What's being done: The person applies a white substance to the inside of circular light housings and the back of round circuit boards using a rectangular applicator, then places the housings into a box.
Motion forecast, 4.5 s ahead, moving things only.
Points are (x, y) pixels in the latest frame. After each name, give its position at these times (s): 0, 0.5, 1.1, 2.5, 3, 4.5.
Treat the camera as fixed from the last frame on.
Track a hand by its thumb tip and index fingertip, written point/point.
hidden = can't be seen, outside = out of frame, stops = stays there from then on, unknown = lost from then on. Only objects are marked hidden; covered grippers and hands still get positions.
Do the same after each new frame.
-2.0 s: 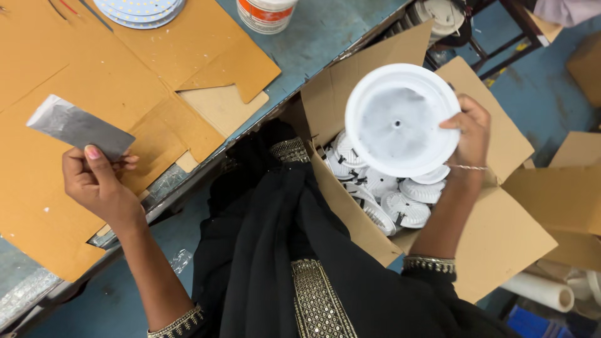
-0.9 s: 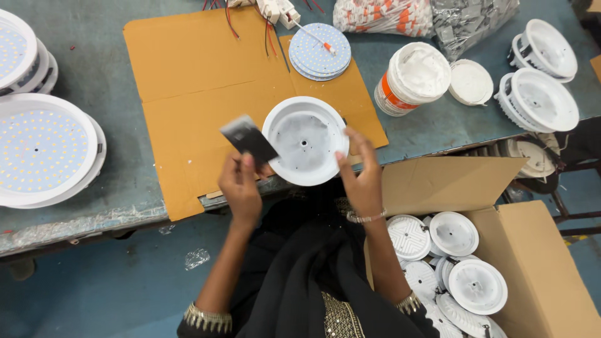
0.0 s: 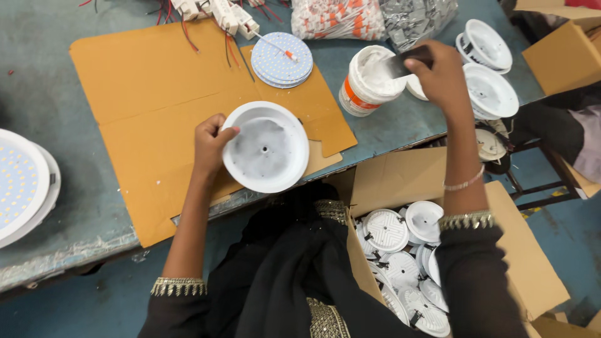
rectangular metal applicator: (406, 64) (371, 68) (401, 58) (273, 118) (277, 139) (252, 142)
white round light housing: (265, 147) (258, 146) (257, 139) (263, 126) stops
left hand: (236, 130)/(224, 139) (231, 124)/(214, 135) (221, 117)/(211, 131) (225, 105)/(222, 126) (228, 107)/(223, 126) (222, 108)/(222, 125)
right hand: (408, 61)/(412, 53) (375, 74)/(366, 64) (406, 57)/(399, 49) (283, 137)/(273, 111) (289, 154)/(274, 142) (269, 149)/(245, 143)

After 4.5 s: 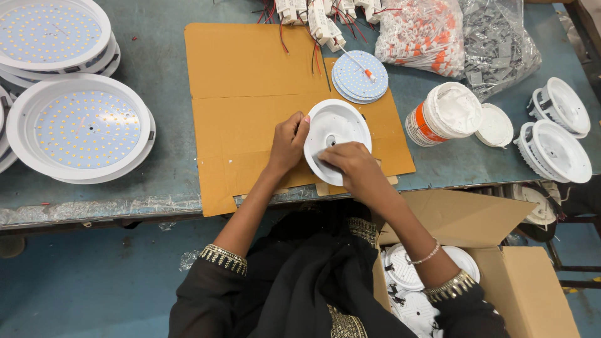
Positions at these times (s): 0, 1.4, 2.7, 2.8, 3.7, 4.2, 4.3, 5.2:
rectangular metal applicator: (328, 156) (340, 117) (364, 137) (360, 134) (324, 124) (340, 123) (329, 124) (350, 130)
right hand: (341, 166)/(321, 156) (339, 123)/(342, 121) (363, 142)/(359, 129) (357, 136)/(353, 122) (324, 130)/(325, 126) (340, 126)/(339, 119) (331, 133)/(326, 123) (355, 142)/(352, 130)

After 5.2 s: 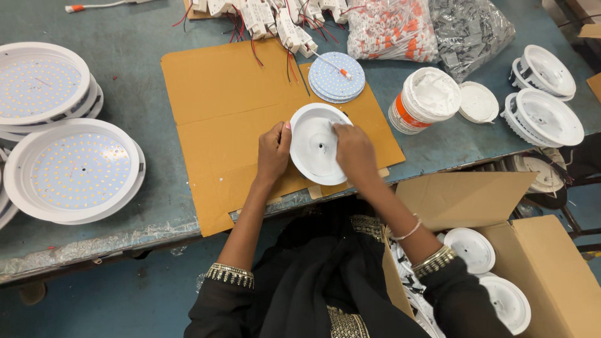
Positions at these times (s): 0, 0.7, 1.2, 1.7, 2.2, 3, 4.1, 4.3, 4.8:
rectangular metal applicator: (333, 128) (329, 136) (325, 129) (339, 146) (329, 132) (445, 81) (443, 82) (450, 82) (366, 128)
round LED circuit board: (336, 75) (336, 75) (336, 75) (336, 75) (336, 75) (336, 75) (341, 80) (346, 76) (329, 136)
left hand: (288, 123)/(286, 141) (287, 122)/(286, 139) (287, 122)/(286, 139) (287, 123)/(284, 142) (288, 124)/(284, 143) (284, 122)/(264, 112) (374, 95)/(340, 43) (384, 74)/(350, 49) (294, 130)/(334, 115)
right hand: (340, 138)/(335, 128) (340, 148)/(330, 138) (336, 140)/(326, 126) (349, 156)/(340, 145) (338, 143)/(328, 132) (454, 88)/(453, 70) (443, 85)/(462, 71) (452, 84)/(466, 69) (373, 140)/(363, 127)

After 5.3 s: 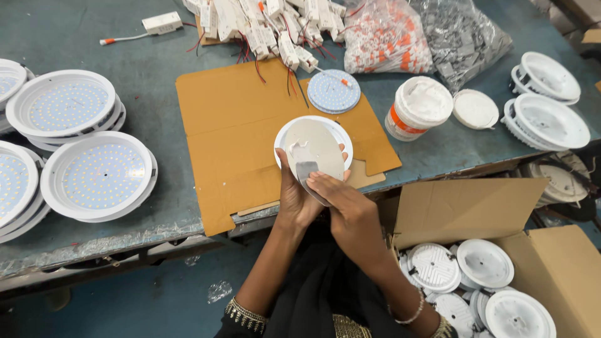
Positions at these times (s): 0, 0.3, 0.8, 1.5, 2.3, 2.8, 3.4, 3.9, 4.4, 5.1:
rectangular metal applicator: (309, 174) (327, 157) (345, 178) (364, 179) (370, 171) (371, 201) (362, 191) (372, 202) (352, 194) (348, 180)
round LED circuit board: (315, 161) (327, 169) (330, 179) (343, 184) (347, 181) (338, 175) (335, 171) (332, 172) (323, 172) (324, 175)
left hand: (274, 154)/(322, 138) (295, 160)/(332, 154) (302, 166)/(334, 162) (332, 177)/(343, 160) (314, 157)/(357, 160) (304, 155)/(352, 153) (335, 192)/(325, 140) (344, 217)/(324, 146) (327, 212)/(307, 140) (318, 212)/(311, 156)
right hand: (333, 199)/(313, 179) (352, 171)/(340, 153) (355, 191)/(344, 179) (358, 183)/(358, 169) (378, 175)/(367, 161) (379, 205)/(369, 190) (354, 194)/(357, 187) (368, 212)/(368, 204) (344, 199)/(346, 191) (343, 182)/(347, 171)

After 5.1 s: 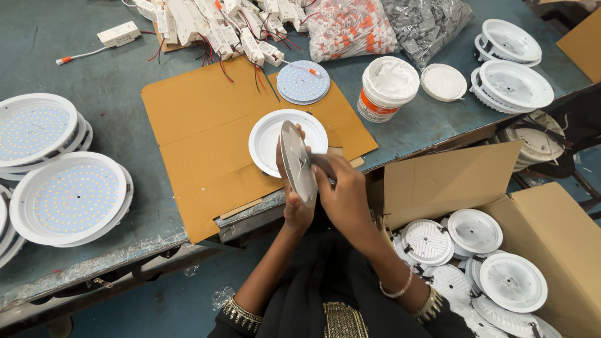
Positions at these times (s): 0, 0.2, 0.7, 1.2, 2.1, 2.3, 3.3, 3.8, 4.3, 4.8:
rectangular metal applicator: (319, 164) (316, 185) (324, 151) (294, 170) (355, 110) (355, 110) (354, 104) (353, 103) (352, 109) (344, 116)
white round light housing: (288, 144) (288, 144) (288, 144) (288, 144) (291, 140) (292, 141) (119, 125) outside outside outside
round LED circuit board: (297, 163) (291, 160) (302, 163) (294, 155) (295, 140) (294, 142) (120, 127) outside outside hidden
left hand: (293, 200)/(282, 146) (287, 195)/(278, 142) (297, 191)/(289, 136) (266, 162)/(301, 135) (313, 146)/(304, 126) (309, 147)/(290, 122) (118, 165)/(115, 166) outside outside outside
right hand: (314, 167)/(317, 156) (319, 190)/(319, 176) (318, 155)/(321, 149) (310, 181)/(300, 158) (355, 114)/(355, 112) (354, 113)/(355, 110) (352, 107)/(355, 99) (351, 106)/(352, 98) (350, 112)/(354, 104) (348, 117)/(347, 111)

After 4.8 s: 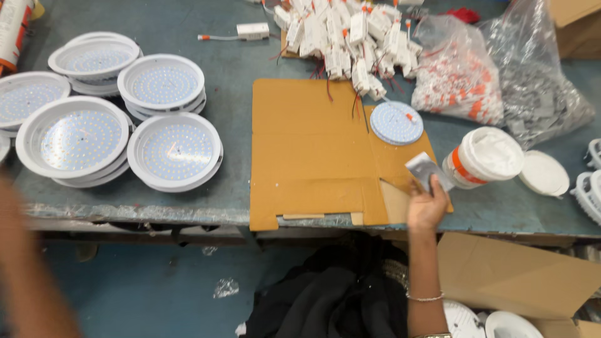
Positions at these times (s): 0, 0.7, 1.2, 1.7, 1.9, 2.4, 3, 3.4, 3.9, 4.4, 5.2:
rectangular metal applicator: (429, 174) (337, 188) (301, 184) (316, 180) (331, 182) (342, 182) (339, 181) (327, 178) (341, 183) (384, 175) (410, 185)
white round light housing: (510, 328) (510, 328) (510, 328) outside outside outside outside (412, 208) (378, 181) stops
left hand: (42, 166)/(38, 155) (342, 201)/(338, 196) (293, 188)/(297, 191) (314, 187)/(313, 188) (332, 187)/(332, 187) (344, 186)/(344, 182) (339, 184)/(341, 184) (326, 181)/(330, 178) (340, 187)/(343, 185) (359, 170)/(356, 172) (381, 147)/(384, 157)
right hand: (433, 176)/(433, 170) (407, 246)/(401, 229) outside outside outside/(504, 333) (525, 335)/(512, 335) outside (451, 229)/(436, 229) (407, 198)/(411, 189) (392, 179)/(384, 178) (411, 190)/(408, 187)

